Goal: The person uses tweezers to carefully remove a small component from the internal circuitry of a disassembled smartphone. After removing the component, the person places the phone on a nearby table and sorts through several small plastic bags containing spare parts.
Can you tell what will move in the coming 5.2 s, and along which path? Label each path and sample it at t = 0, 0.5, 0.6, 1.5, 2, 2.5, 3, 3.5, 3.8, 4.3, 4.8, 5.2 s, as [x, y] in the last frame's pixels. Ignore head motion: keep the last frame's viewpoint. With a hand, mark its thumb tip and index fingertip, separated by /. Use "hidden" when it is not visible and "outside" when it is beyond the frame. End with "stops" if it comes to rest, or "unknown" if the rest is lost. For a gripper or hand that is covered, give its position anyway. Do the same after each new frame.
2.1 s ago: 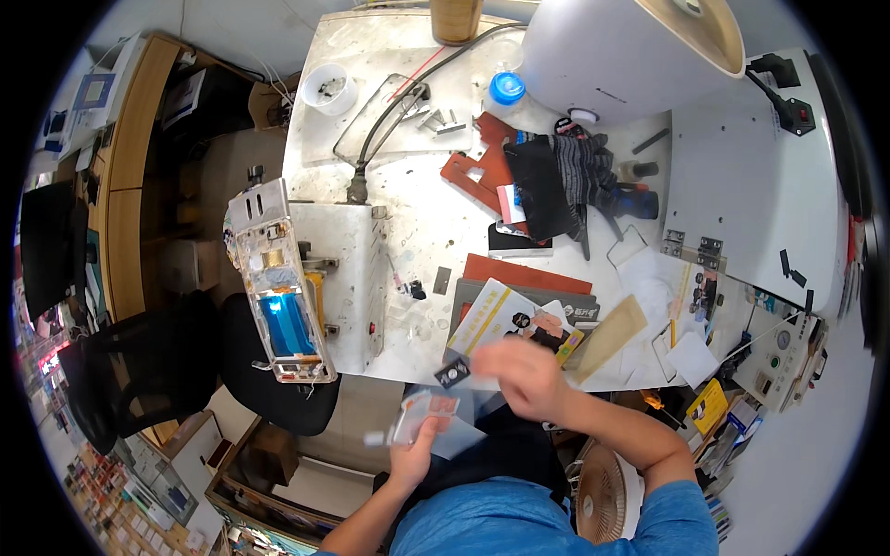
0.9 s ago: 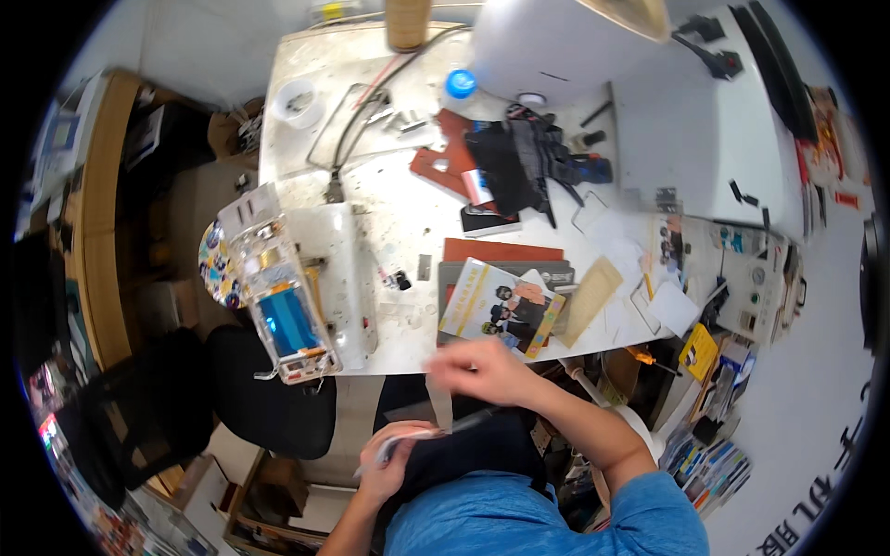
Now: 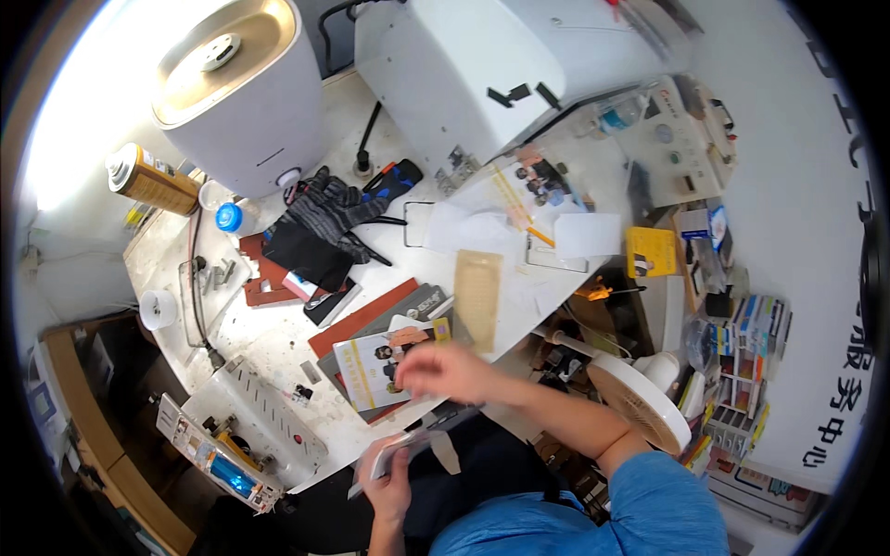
bunch of clear plastic bags and films: [396, 452] [405, 447] [402, 447] [424, 472] [392, 419] outside outside outside outside outside [402, 509] [431, 451]
black phone screen panel: [306, 254] [306, 254] [307, 252] [365, 256] [286, 367] outside outside hidden hidden hidden hidden hidden
gray striped work glove: [334, 208] [334, 208] [334, 208] [345, 202] [352, 263] stops
left hand: [404, 448]/[400, 439] [410, 451]/[410, 446] [409, 451]/[407, 445] [409, 477]/[372, 450] [386, 441]/[375, 425] outside outside outside outside outside [395, 515]/[377, 498] [426, 453]/[410, 436]
right hand: [403, 381]/[398, 371] [323, 279]/[344, 250] [327, 269]/[343, 248] [410, 270]/[347, 257] [397, 368]/[322, 341] outside outside outside [373, 552]/[376, 550] [462, 424]/[458, 412] [493, 265]/[503, 255] [477, 293]/[477, 287]

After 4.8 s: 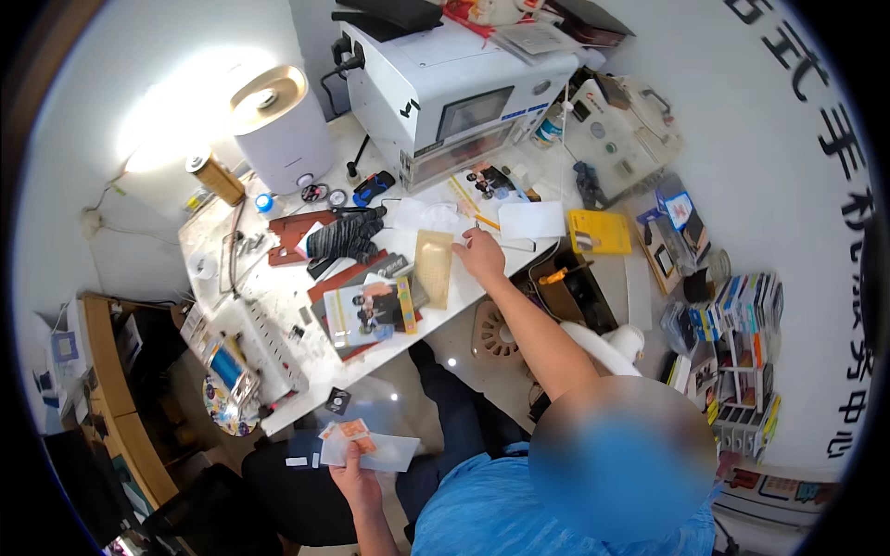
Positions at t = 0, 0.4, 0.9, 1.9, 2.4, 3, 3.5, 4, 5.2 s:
bunch of clear plastic bags and films: [362, 443] [393, 389] [389, 395] [390, 351] [373, 306] [364, 308] [376, 316] [367, 322] [366, 341]
tan translucent sheet: [432, 267] [434, 272] [307, 279] [296, 256] stops
white film sheet: [531, 220] [531, 220] [531, 220] [531, 220] [531, 220] [534, 216] [385, 291] hidden hidden
translucent white film sheet: [419, 215] [419, 215] [419, 215] [433, 217] [392, 274] [368, 300] hidden hidden hidden
small clear film piece: hidden hidden hidden hidden hidden [495, 261] [495, 261] [498, 262] [403, 304]
left hand: [354, 444]/[342, 430] [388, 387]/[379, 375] [389, 394]/[385, 385] [376, 345]/[370, 338] [356, 295]/[374, 288] [356, 304]/[359, 302] [364, 322]/[372, 317] [367, 322]/[361, 319] [371, 350]/[358, 344]
right hand: [458, 247]/[469, 241] [438, 260]/[440, 258] [305, 253]/[300, 243] [463, 235]/[464, 231] [417, 310]/[413, 294] [499, 232]/[520, 215] [433, 320]/[423, 306] [490, 281]/[506, 266] [408, 340]/[413, 312]

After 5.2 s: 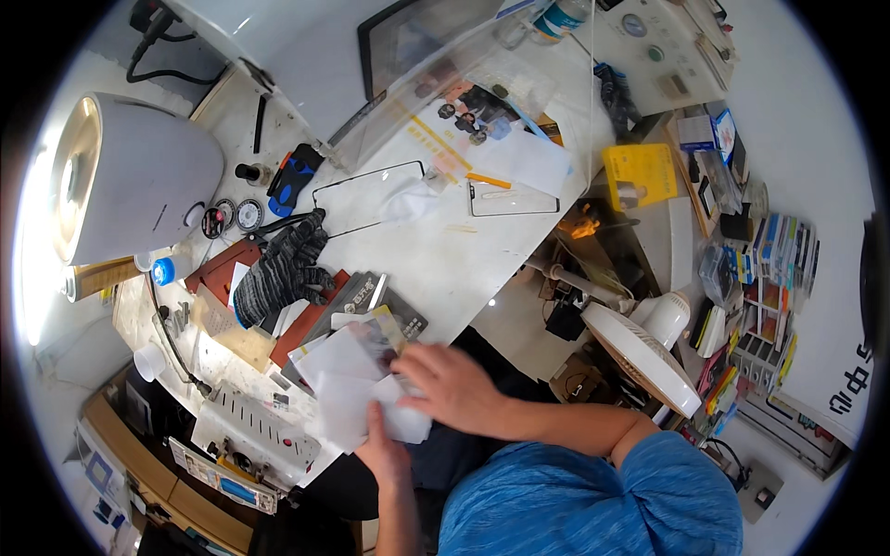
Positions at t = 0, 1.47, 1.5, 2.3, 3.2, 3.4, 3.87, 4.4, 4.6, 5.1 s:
bunch of clear plastic bags and films: [362, 389] [376, 378] [377, 378] [383, 373] [381, 372] [381, 369] [385, 354] [376, 350] [374, 335] [381, 341]
left hand: [373, 405]/[353, 391] [380, 389]/[367, 373] [381, 389]/[368, 374] [393, 388]/[376, 372] [382, 383]/[373, 367] [385, 382]/[374, 366] [393, 375]/[378, 356] [381, 362]/[365, 346] [382, 351]/[368, 332] [391, 353]/[372, 336]
right hand: [413, 391]/[408, 357] [447, 249]/[447, 213] [448, 251]/[445, 217] [482, 343]/[474, 331] [469, 331]/[467, 298] [474, 337]/[472, 325] [417, 371]/[416, 362] [449, 191]/[451, 186] [412, 320]/[413, 309] [493, 201]/[508, 165]

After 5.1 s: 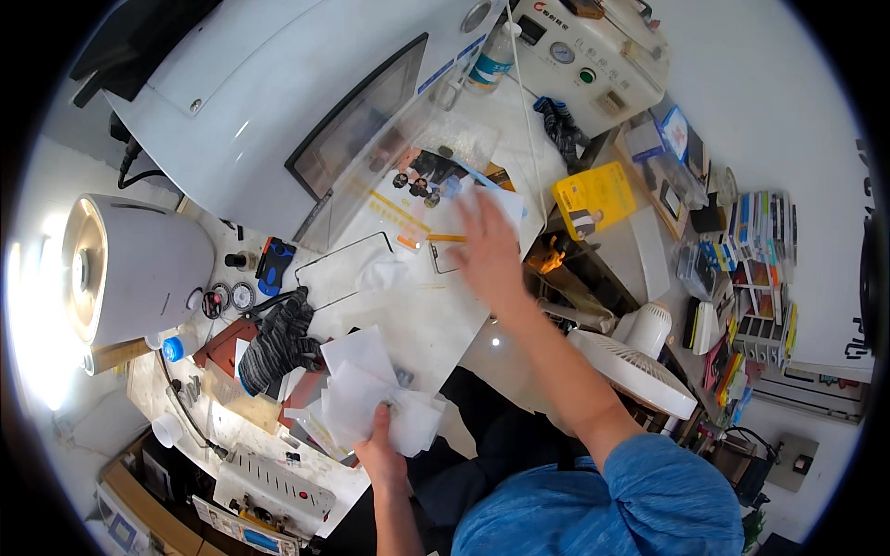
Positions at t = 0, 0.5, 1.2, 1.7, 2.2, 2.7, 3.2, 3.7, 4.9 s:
bunch of clear plastic bags and films: [375, 396] [385, 397] [402, 412] [376, 406] [382, 414] [385, 415] [383, 413] [382, 414] [455, 378]
printed card with people and yellow trim: [420, 185] [420, 185] [420, 185] [420, 185] [412, 197] [446, 210] [442, 233] [415, 247] [415, 290]
thin white film sheet: [494, 210] [503, 237] [457, 274] [371, 393] hidden hidden hidden hidden hidden
clear plastic sleeve: hidden hidden hidden hidden [412, 195] [445, 213] [453, 242] [417, 253] [439, 280]
left hand: [385, 406]/[367, 392] [390, 408]/[375, 392] [409, 424]/[398, 385] [389, 417]/[369, 394] [395, 430]/[374, 408] [400, 430]/[379, 403] [395, 426]/[378, 396] [393, 429]/[373, 400] [429, 394]/[433, 380]
right hand: [455, 256]/[462, 222] [479, 263]/[483, 238] [488, 287]/[506, 260] [439, 289]/[434, 280] [401, 156]/[399, 162] [446, 197]/[441, 200] [498, 237]/[490, 247] [458, 244]/[469, 233] [447, 307]/[445, 304]

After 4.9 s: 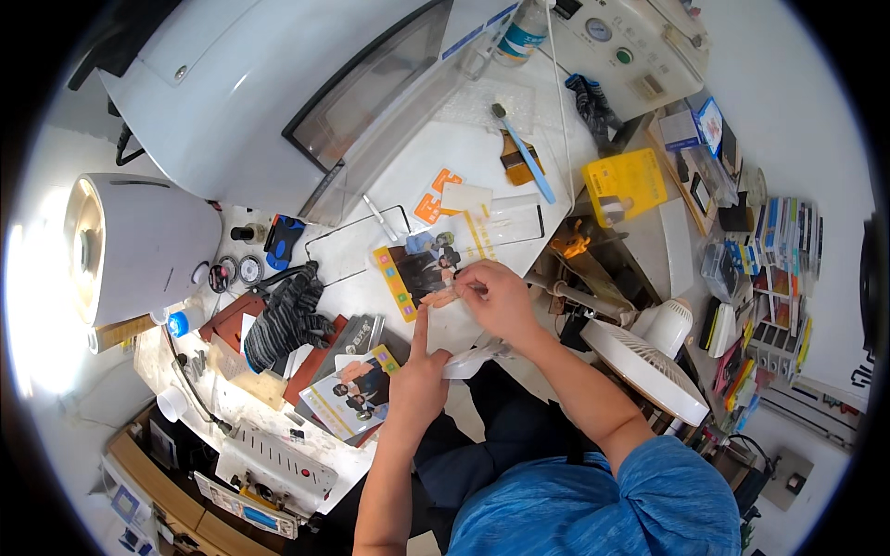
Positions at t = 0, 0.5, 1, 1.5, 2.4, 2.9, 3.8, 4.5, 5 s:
bunch of clear plastic bags and films: [467, 361] [475, 352] [432, 347] [397, 402] [413, 473] [407, 472] [434, 495] [411, 504] [407, 519]
printed card with people and yellow trim: [353, 393] [353, 393] [353, 393] [353, 393] [353, 393] [353, 393] [345, 390] [498, 235] [440, 378]
printed card with people and yellow trim: [431, 268] [457, 283] [465, 272] [465, 272] [465, 272] [465, 272] [465, 272] hidden hidden
clear plastic sleeve: [456, 259] [493, 256] [594, 163] [415, 400] hidden hidden hidden hidden hidden
left hand: [440, 376]/[445, 362] [443, 371]/[436, 365] [436, 360]/[426, 341] [402, 427]/[399, 404] [421, 483]/[409, 475] [415, 480]/[406, 472] [441, 504]/[435, 499] [423, 516]/[409, 506] [419, 530]/[403, 521]
right hand: [464, 287]/[461, 284] [500, 201]/[496, 205] [590, 235]/[591, 205] [449, 450]/[422, 431] [378, 291]/[367, 250] [383, 258]/[369, 250] [408, 365]/[369, 358] [529, 232]/[537, 229] [482, 376]/[486, 373]

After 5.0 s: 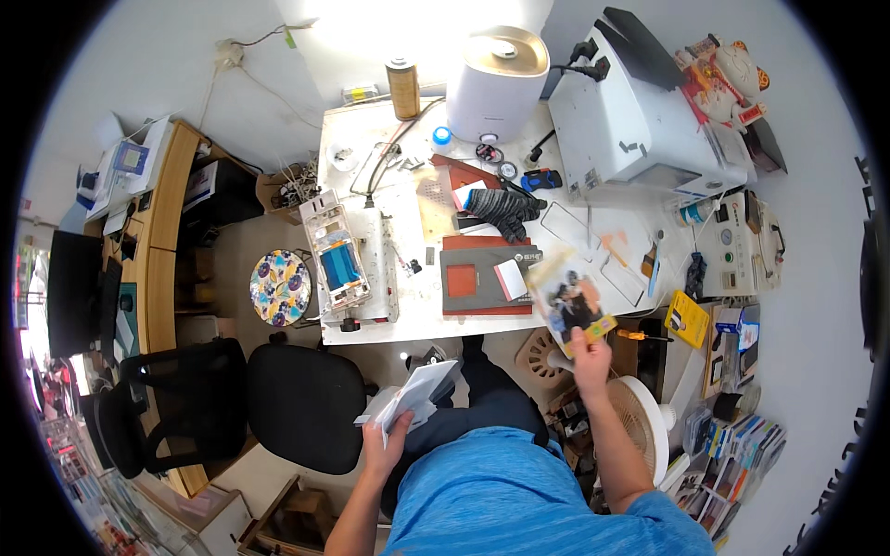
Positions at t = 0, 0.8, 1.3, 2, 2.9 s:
bunch of clear plastic bags and films: [410, 398] [395, 430] [356, 449] [364, 384] [386, 388]
printed card with people and yellow trim: [570, 303] [502, 257] [506, 250] [506, 250] [491, 257]
left hand: [409, 415]/[402, 398] [399, 444]/[386, 434] [375, 459]/[353, 450] [387, 400]/[368, 385] [397, 399]/[371, 388]
right hand: [578, 329]/[575, 334] [517, 298]/[525, 301] [420, 260]/[417, 259] [404, 390]/[407, 381] [514, 264]/[523, 248]

